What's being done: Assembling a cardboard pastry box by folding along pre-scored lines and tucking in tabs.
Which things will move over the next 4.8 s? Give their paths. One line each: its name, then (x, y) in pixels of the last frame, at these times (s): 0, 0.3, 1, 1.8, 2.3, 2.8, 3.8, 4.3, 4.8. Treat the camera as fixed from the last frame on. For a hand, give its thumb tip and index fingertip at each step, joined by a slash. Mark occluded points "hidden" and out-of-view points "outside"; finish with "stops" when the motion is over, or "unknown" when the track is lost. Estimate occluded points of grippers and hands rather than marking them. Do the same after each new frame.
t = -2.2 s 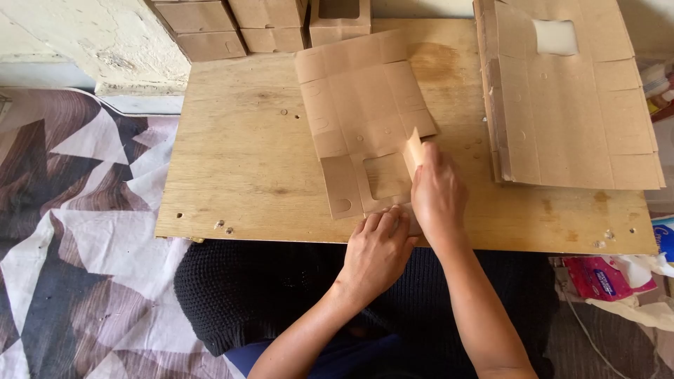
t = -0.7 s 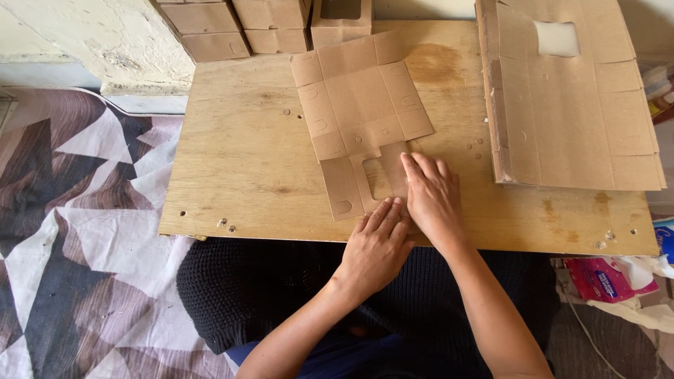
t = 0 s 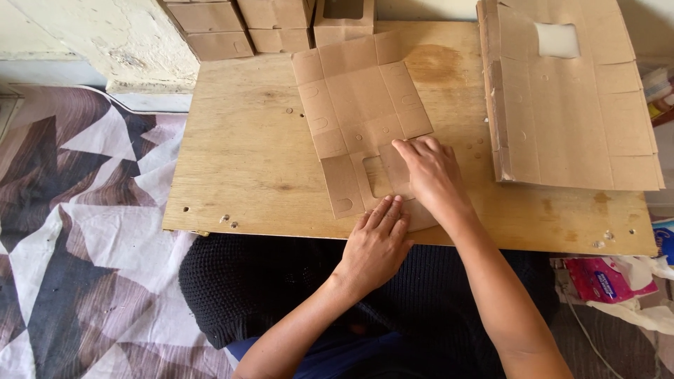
brown cardboard pastry box blank: (370, 128) (369, 128) (396, 130) stops
left hand: (413, 241)/(407, 211) (412, 237)/(405, 211) (393, 230)/(403, 215) (350, 172)/(332, 164) (360, 157)/(345, 150) (371, 173)/(379, 160) (371, 173)/(387, 149) (374, 177)/(377, 154) (370, 177)/(376, 154)
right hand: (415, 168)/(396, 145) (417, 168)/(400, 151) (398, 189)/(399, 166) (383, 199)/(377, 172) (382, 199)/(373, 175) (382, 199)/(382, 190) (388, 201)/(386, 181) (391, 203)/(382, 186) (392, 202)/(381, 185)

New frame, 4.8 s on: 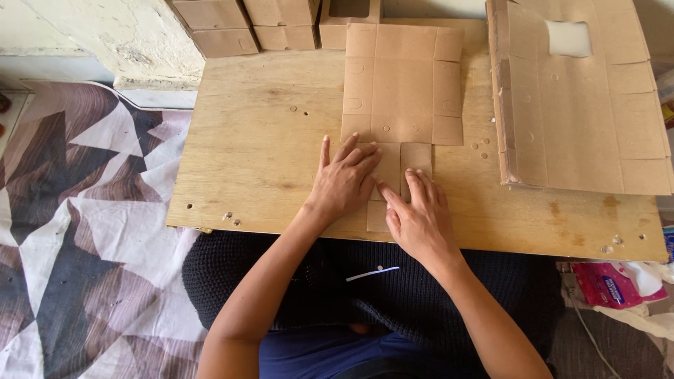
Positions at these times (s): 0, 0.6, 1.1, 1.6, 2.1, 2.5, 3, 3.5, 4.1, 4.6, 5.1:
brown cardboard pastry box blank: (401, 128) (403, 129) (403, 131) (399, 143) (402, 152) stops
left hand: (371, 176)/(378, 153) (379, 170)/(381, 157) (379, 166)/(380, 161) (377, 181)/(380, 171) (345, 170)/(342, 143) (328, 146)/(324, 138) (318, 132)/(319, 128) (321, 151)/(336, 143) (311, 170)/(324, 159) (347, 166)/(350, 143) (372, 171)/(387, 145)
right hand: (393, 202)/(382, 184) (392, 201)/(384, 183) (383, 197)/(386, 181) (383, 199)/(390, 166) (381, 203)/(384, 163) stops

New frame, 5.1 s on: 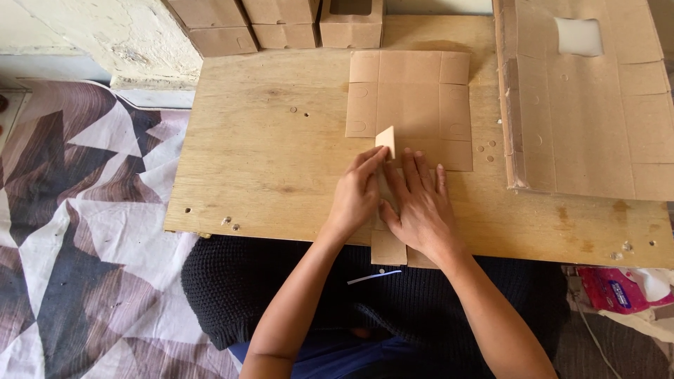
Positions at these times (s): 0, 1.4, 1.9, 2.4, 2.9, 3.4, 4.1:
left hand: (373, 174)/(389, 148) (408, 170)/(399, 145) (405, 174)/(389, 149) (406, 177)/(390, 149) (404, 176)/(402, 147) (406, 174)/(407, 149) (408, 171)/(400, 137)
right hand: (386, 205)/(389, 163) (433, 171)/(448, 138) (495, 171)/(490, 158) (442, 152)/(433, 143) (401, 176)/(411, 164) (418, 171)/(417, 158) (421, 178)/(410, 154)

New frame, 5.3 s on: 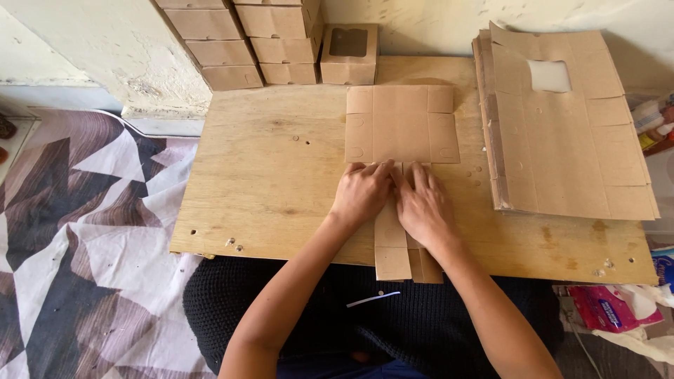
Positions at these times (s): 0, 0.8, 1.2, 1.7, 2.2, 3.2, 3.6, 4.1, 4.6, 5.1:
left hand: (385, 179)/(391, 167) (343, 134)/(326, 122) (349, 119)/(330, 117) (341, 110)/(324, 115) (357, 116)/(364, 120) (397, 145)/(394, 140) (384, 141)/(391, 127) (382, 144)/(385, 130) (377, 152)/(386, 127) (379, 154)/(387, 128)
right hand: (400, 193)/(395, 170) (386, 178)/(392, 163) (383, 178)/(387, 156) (384, 179)/(386, 155) (384, 178)/(386, 153) (385, 179)/(394, 173) (386, 181)/(395, 164) (386, 179)/(401, 174) (416, 162)/(421, 145) (489, 159)/(491, 157)

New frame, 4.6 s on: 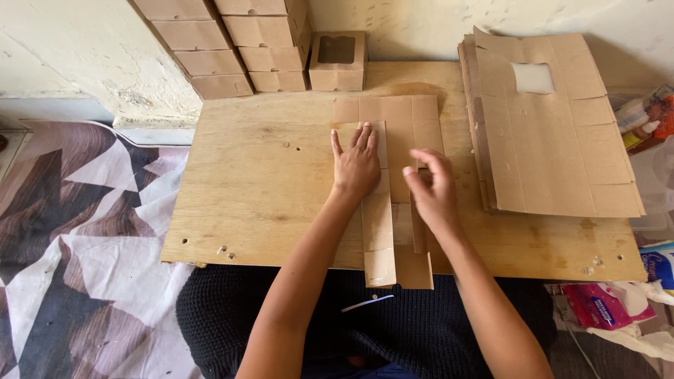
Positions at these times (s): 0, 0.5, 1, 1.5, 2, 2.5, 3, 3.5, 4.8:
left hand: (367, 159)/(375, 134) (369, 160)/(376, 134) (369, 162)/(380, 132) (370, 162)/(379, 136) (376, 163)/(390, 135) (382, 159)/(391, 139) (380, 159)/(392, 141) (379, 158)/(393, 142) (373, 160)/(377, 138)
right hand: (404, 168)/(408, 151) (475, 163)/(478, 161) (442, 137)/(445, 130) (407, 146)/(416, 123) (378, 149)/(403, 129) (425, 151)/(418, 128) (416, 147)/(409, 134) (415, 125)/(405, 121) (395, 149)/(402, 133)

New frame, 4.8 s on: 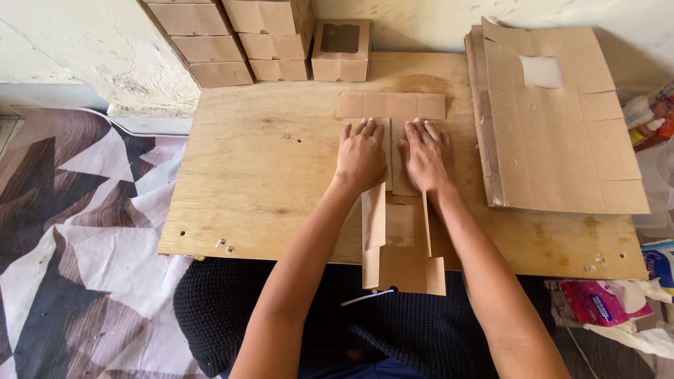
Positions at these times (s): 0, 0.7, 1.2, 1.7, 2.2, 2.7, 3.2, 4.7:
left hand: (375, 152)/(380, 129) (371, 140)/(373, 144) (335, 106)/(317, 94) (363, 95)/(357, 111) (372, 130)/(377, 113) (373, 131)/(371, 113) (381, 132)/(374, 112) (400, 141)/(374, 111)
right hand: (398, 140)/(406, 125) (406, 156)/(385, 139) (402, 151)/(383, 140) (403, 148)/(383, 142) (405, 147)/(384, 138) (405, 151)/(388, 143) (402, 149)/(390, 140) (446, 92)/(454, 89)

